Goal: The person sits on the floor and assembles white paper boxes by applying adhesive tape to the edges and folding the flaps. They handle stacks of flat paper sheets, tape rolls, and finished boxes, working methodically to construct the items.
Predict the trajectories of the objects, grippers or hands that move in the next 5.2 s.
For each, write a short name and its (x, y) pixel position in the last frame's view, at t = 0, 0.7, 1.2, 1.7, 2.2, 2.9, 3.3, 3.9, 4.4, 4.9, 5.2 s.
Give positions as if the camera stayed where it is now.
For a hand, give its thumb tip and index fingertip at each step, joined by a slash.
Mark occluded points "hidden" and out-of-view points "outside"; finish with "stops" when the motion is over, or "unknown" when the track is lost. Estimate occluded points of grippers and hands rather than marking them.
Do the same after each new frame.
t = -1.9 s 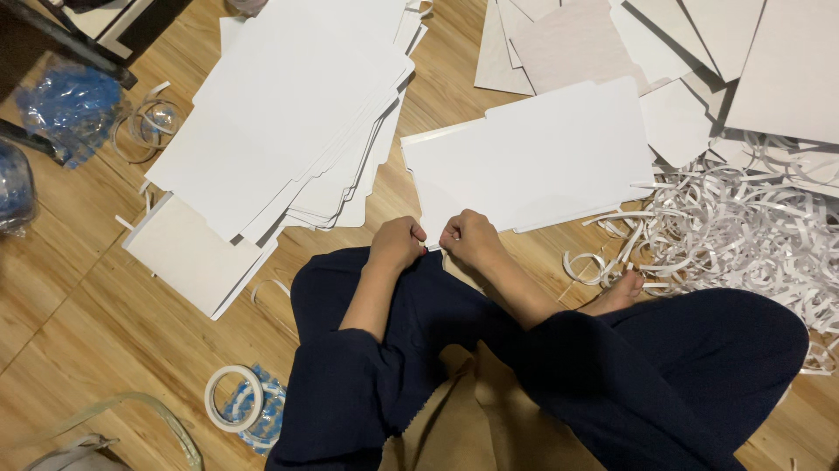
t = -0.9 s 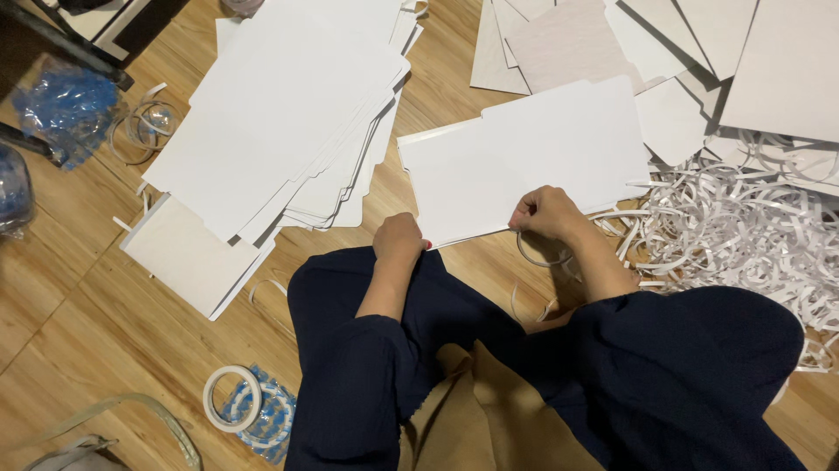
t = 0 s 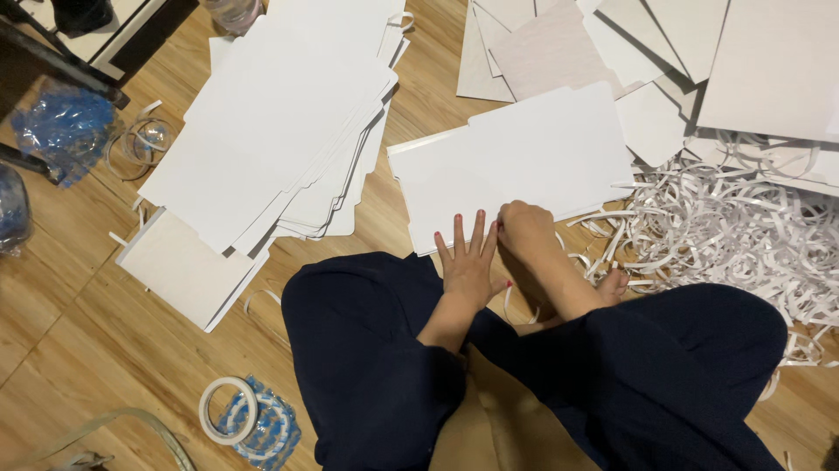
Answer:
thin tape roll: (522, 251) hidden hidden (497, 269) (452, 274) (448, 275) (502, 253) (522, 252) (518, 249) hidden hidden
white die-cut paper sheet: (510, 167) (510, 167) (510, 171) (348, 100) (270, 124) stops
left hand: (511, 281)/(494, 225) (462, 293)/(416, 252) (435, 230)/(416, 228) (281, 185)/(268, 182) (387, 243)/(389, 238) (409, 255)/(403, 251) (416, 254)/(397, 243) (418, 254)/(395, 243) (457, 263)/(445, 208) (518, 287)/(488, 230) (483, 290)/(452, 233)
right hand: (505, 227)/(508, 224) (474, 259)/(493, 218) (475, 258)/(496, 216) (481, 241)/(482, 240) (430, 249)/(435, 247) (422, 249)/(428, 248) (465, 234)/(479, 234) (497, 233)/(501, 231) (500, 227)/(501, 230) (524, 216)/(522, 218) (482, 265)/(489, 226)

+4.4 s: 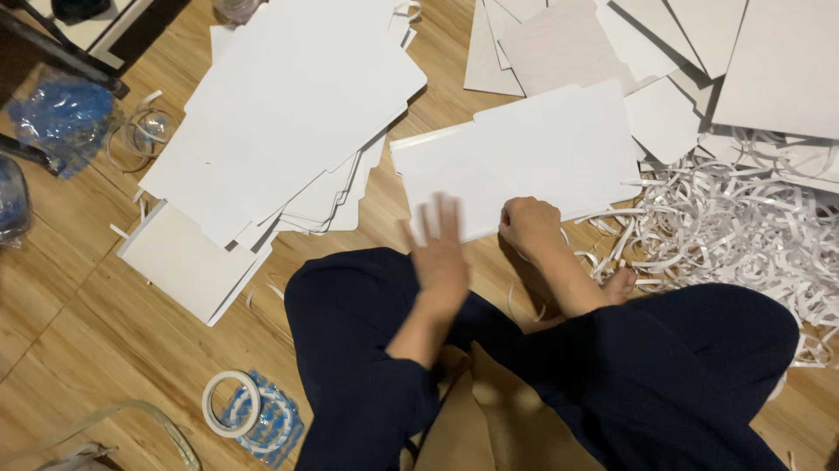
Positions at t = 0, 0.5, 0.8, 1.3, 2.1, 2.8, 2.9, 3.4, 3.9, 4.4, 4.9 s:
thin tape roll: (527, 246) hidden hidden hidden hidden (532, 294) (536, 295) (535, 279) (507, 278) (524, 244) (513, 240)
white die-cut paper sheet: (514, 164) (514, 164) (514, 164) (514, 164) (514, 164) (514, 164) (515, 167) (517, 156) (374, 138) (478, 149) (219, 101)
white die-cut paper sheet: hidden hidden hidden hidden hidden hidden hidden hidden (501, 160) (589, 148) (506, 145)
left hand: (465, 260)/(454, 204) (527, 285)/(497, 227) (491, 288)/(460, 230) (429, 245)/(415, 245) (419, 250)/(409, 237) (418, 249)/(410, 239) (418, 241)/(409, 236) (434, 212)/(428, 202) (340, 210)/(331, 199) (408, 202)/(406, 191) (186, 212)/(164, 200)
right hand: (509, 224)/(510, 227) (534, 214)/(532, 215) (491, 262)/(498, 223) (492, 260)/(508, 222) (477, 267)/(466, 232) (520, 256)/(522, 223) (523, 251)/(525, 221) (527, 237)/(537, 233) (485, 235)/(489, 231) (539, 196)/(538, 206) (531, 191)/(534, 209)

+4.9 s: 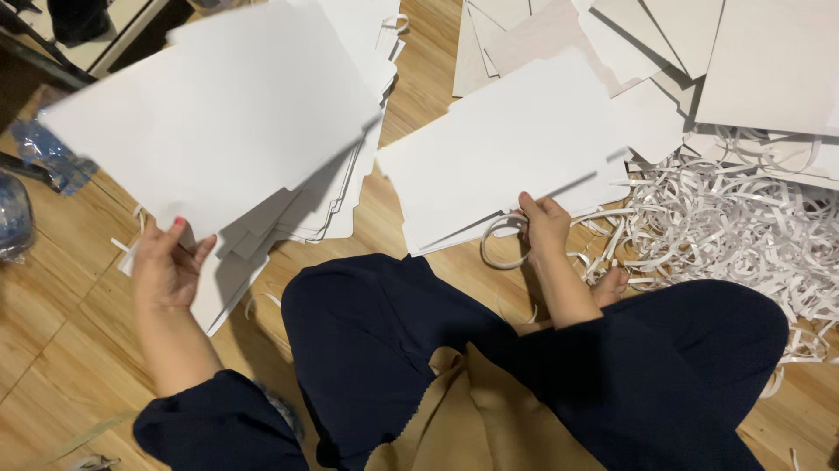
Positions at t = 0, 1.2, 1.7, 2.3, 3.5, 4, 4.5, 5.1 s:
thin tape roll: (506, 242) (488, 289) (445, 272) (444, 272) (450, 270) (524, 243) stops
white die-cut paper sheet: (216, 115) (270, 130) stops
left hand: (186, 223)/(164, 211) (417, 231)/(402, 220) (410, 251)/(404, 241) (407, 249)/(404, 239) (411, 249)/(402, 239) (415, 248)/(403, 240) (415, 249)/(396, 234) (464, 280)/(413, 239)
right hand: (521, 193)/(526, 211) (476, 257)/(478, 263) (427, 249)/(429, 249) (426, 249)/(429, 247) (420, 243)/(431, 238) (495, 224)/(500, 221) stops

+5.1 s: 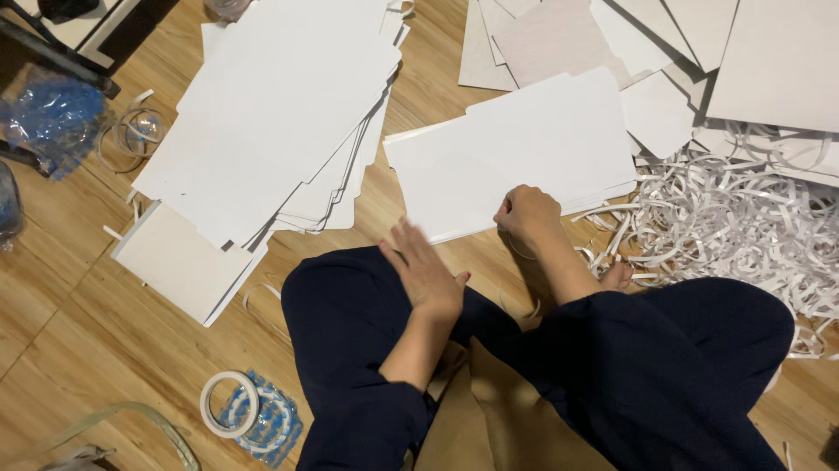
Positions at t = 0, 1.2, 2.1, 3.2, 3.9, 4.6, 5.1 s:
thin tape roll: (527, 238) hidden (454, 265) (500, 247) (525, 244) (527, 242) hidden
white die-cut paper sheet: (507, 153) (512, 152) (258, 121) (266, 114) stops
left hand: (468, 273)/(416, 231) (433, 216)/(415, 204) (277, 205)/(256, 194) (414, 246)/(397, 233) (415, 241)/(394, 229) (458, 274)/(407, 248) (499, 269)/(490, 220)
right hand: (505, 214)/(505, 216) (488, 227)/(521, 194) (429, 235)/(434, 233) (464, 222)/(476, 222) (502, 221)/(506, 219) (508, 215)/(508, 220) (498, 213)/(498, 215)

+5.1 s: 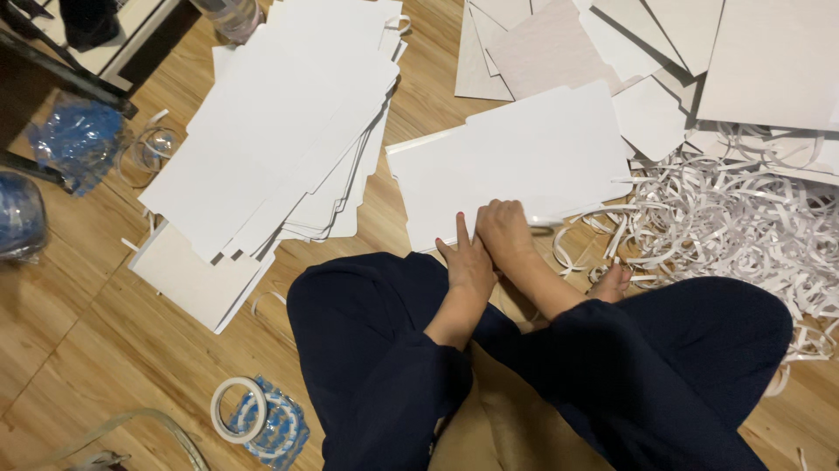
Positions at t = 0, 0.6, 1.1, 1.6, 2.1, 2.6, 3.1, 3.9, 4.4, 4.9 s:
thin tape roll: hidden hidden hidden (500, 259) (472, 253) (476, 257) (476, 253) (544, 230) (509, 254) (481, 268)
white die-cut paper sheet: (506, 165) (505, 163) (505, 164) (507, 159) (512, 159) (515, 156) (514, 157) (342, 90) (256, 136) (256, 136)
left hand: (497, 275)/(486, 227) (431, 234)/(406, 218) (420, 234)/(410, 228) (428, 214)/(422, 213) (433, 217)/(425, 213) (443, 213)/(439, 210) (435, 221)/(430, 207) (273, 177)/(264, 166) (360, 222)/(360, 223) (416, 253)/(411, 248)
right hand: (494, 220)/(494, 222) (489, 232)/(530, 199) (490, 237)/(530, 200) (453, 237)/(475, 214) (451, 234)/(450, 230) (449, 222)/(453, 217) (456, 231)/(457, 222) (545, 200)/(540, 198) (494, 223)/(496, 221) (457, 225)/(461, 228)

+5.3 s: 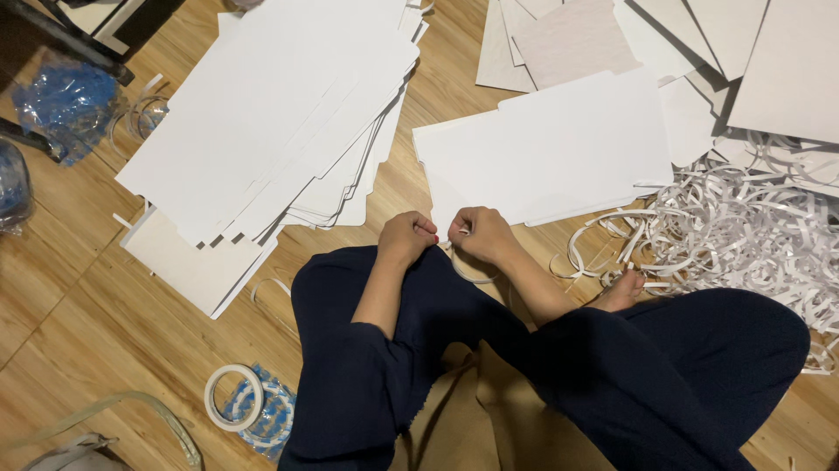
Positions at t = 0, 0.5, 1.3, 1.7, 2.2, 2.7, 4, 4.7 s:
thin tape roll: (476, 260) (478, 263) (488, 260) (493, 252) (480, 259) (481, 258) (555, 239) (555, 240)
left hand: (435, 239)/(432, 232) (454, 230)/(450, 244) (463, 225)/(453, 227) (434, 229)/(421, 217) (433, 240)/(433, 232) (442, 237)/(434, 233) (444, 237)/(431, 230) (533, 265)/(518, 210)
right hand: (448, 235)/(454, 235) (458, 234)/(461, 239) (467, 224)/(469, 228) (470, 223)/(473, 222) (455, 233)/(456, 235) (456, 233)/(460, 236) (532, 217)/(534, 215) (536, 214)/(537, 215)

